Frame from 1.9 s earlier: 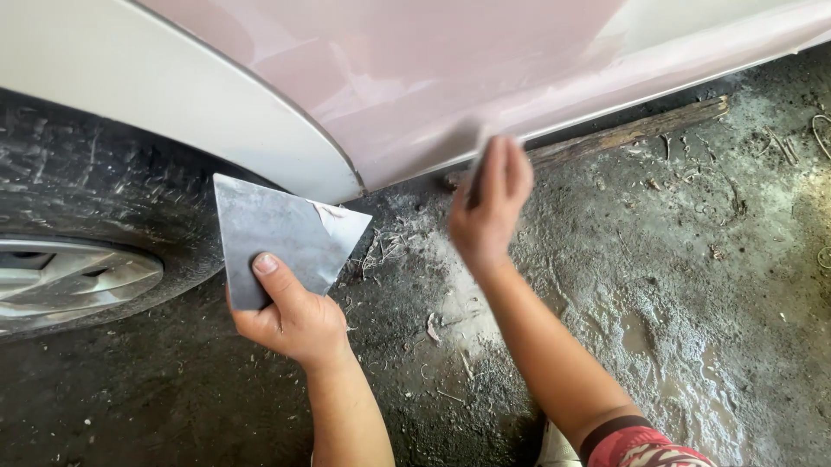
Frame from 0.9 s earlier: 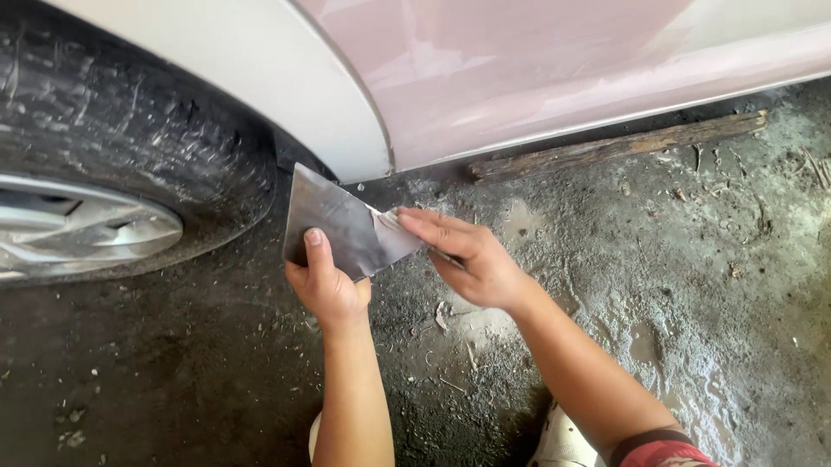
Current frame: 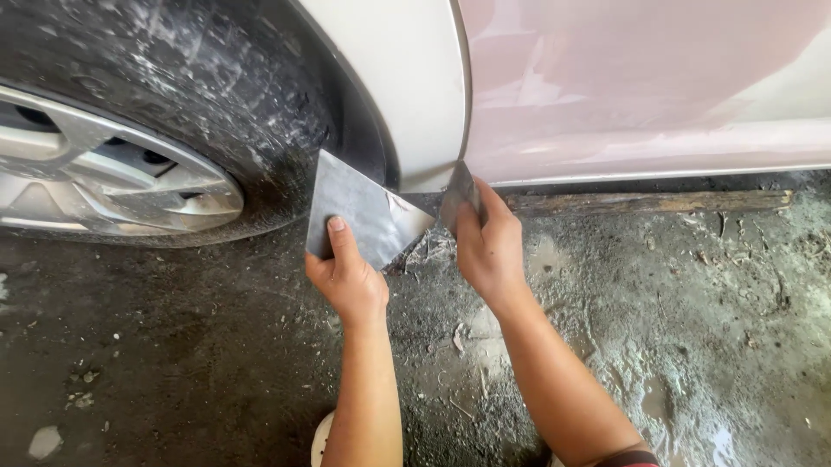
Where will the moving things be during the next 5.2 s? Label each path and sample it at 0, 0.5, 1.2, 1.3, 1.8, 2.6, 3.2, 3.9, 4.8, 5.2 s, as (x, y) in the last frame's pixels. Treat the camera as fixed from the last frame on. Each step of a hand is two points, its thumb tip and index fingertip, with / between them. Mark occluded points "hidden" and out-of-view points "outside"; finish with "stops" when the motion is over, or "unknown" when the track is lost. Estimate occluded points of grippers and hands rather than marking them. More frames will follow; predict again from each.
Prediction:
metal putty scraper with a blob of filler: (364, 214) (368, 217) (460, 281) (458, 278) (407, 270) (382, 269) (380, 258) (359, 253) (367, 252) (377, 248)
metal putty spreader blade: (460, 196) (471, 221) (483, 247) (482, 251) (432, 244) (399, 231) (382, 222) (370, 213) (378, 213) (387, 213)
long strip of masking tape: (656, 175) (656, 175) (656, 175) (656, 175) (656, 175) (656, 175) (656, 175) (656, 175) (670, 161) (694, 161)
left hand: (334, 222)/(338, 209) (332, 222)/(334, 199) (444, 256)/(449, 255) (444, 256)/(448, 255) (390, 256)/(390, 256) (368, 259)/(365, 257) (356, 255)/(360, 246) (338, 254)/(340, 248) (345, 251)/(346, 243) (356, 245)/(358, 239)
right hand: (468, 203)/(472, 178) (477, 181)/(458, 129) (498, 248)/(478, 237) (496, 248)/(474, 241) (466, 207)/(456, 202) (444, 207)/(442, 182) (444, 263)/(422, 240) (445, 189)/(437, 174) (468, 195)/(462, 196) (480, 215)/(473, 214)

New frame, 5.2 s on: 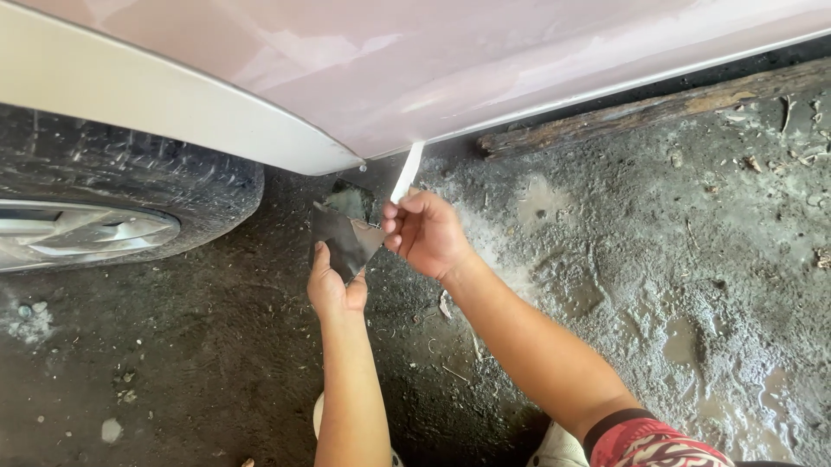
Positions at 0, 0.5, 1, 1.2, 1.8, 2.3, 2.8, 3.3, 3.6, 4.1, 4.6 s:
metal putty scraper with a blob of filler: (345, 241) (344, 237) (364, 229) (376, 227) (384, 225) (390, 224) (419, 225) (429, 226) (438, 228) (407, 248) (332, 269)
metal putty spreader blade: (349, 202) (356, 203) (375, 196) (383, 191) (392, 189) (405, 191) (440, 195) (449, 194) (459, 197) (434, 217) (360, 233)
long strip of masking tape: (617, 88) (640, 82) (647, 83) (640, 91) (626, 135) (670, 184) (639, 236) (643, 237) (601, 285) (688, 242) (400, 262)
left hand: (316, 244)/(327, 235) (327, 238)/(341, 233) (344, 228)/(357, 239) (353, 224)/(362, 230) (359, 221)/(361, 214) (366, 216)/(366, 209) (398, 211)/(402, 209) (409, 209)/(411, 205) (418, 210)/(422, 205) (387, 231)/(390, 229) (317, 259)/(313, 264)
right hand: (406, 200)/(400, 200) (408, 232)/(401, 232) (423, 266)/(413, 263) (423, 285)/(413, 283) (454, 346)/(456, 349) (548, 420)/(544, 420) (490, 448)/(488, 445) (492, 449)/(489, 444) (529, 419)/(523, 411) (591, 274)/(597, 277) (571, 261)/(545, 269)

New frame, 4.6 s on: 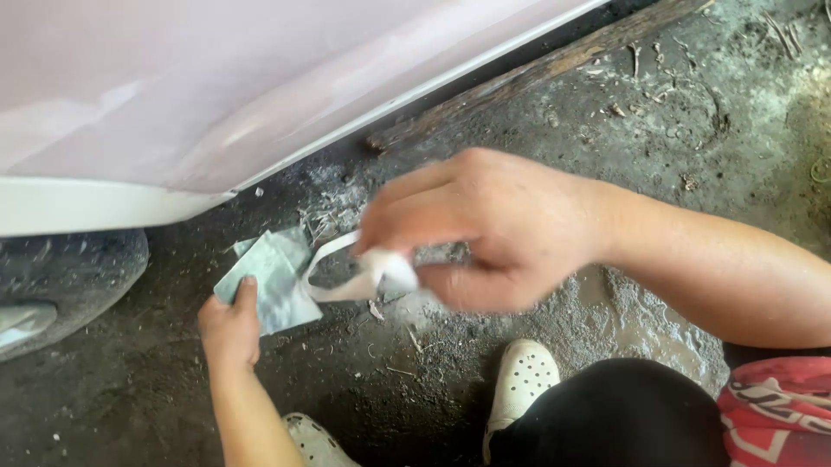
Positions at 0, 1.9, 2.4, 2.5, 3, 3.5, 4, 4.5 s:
metal putty scraper with a blob of filler: (270, 285) (388, 279) (398, 276) (400, 277) (406, 272) (378, 277) (384, 283) (399, 239)
metal putty spreader blade: (291, 243) outside outside outside outside outside (640, 97) (504, 180)
long strip of masking tape: (325, 266) (344, 247) stops
left hand: (250, 280)/(249, 284) (380, 252)/(380, 255) (390, 251)/(389, 251) (392, 251)/(393, 252) (396, 248)/(400, 253) (368, 256)/(372, 259) (373, 261)/(377, 261) (375, 229)/(386, 224)
right hand: (424, 251)/(403, 264) outside outside outside (673, 7)/outside (721, 3)/outside (660, 103)/(662, 92) (513, 179)/(501, 157)

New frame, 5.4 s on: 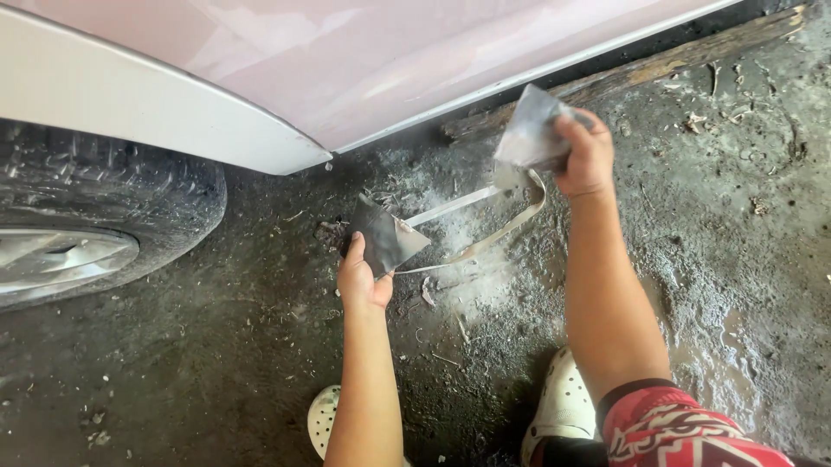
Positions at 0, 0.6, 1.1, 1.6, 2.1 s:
metal putty scraper with a blob of filler: (384, 237) (392, 231) (388, 230) (403, 237) (357, 234)
metal putty spreader blade: (536, 130) (542, 123) (486, 142) (411, 186) (364, 186)
left hand: (356, 233)/(364, 227) (360, 226)/(365, 219) (360, 224)/(363, 219) (380, 230)/(387, 219) (331, 228)/(334, 220)
right hand: (558, 122)/(554, 114) (564, 110)/(564, 102) (497, 126)/(497, 119) (427, 182)/(423, 173) (444, 253)/(440, 238)

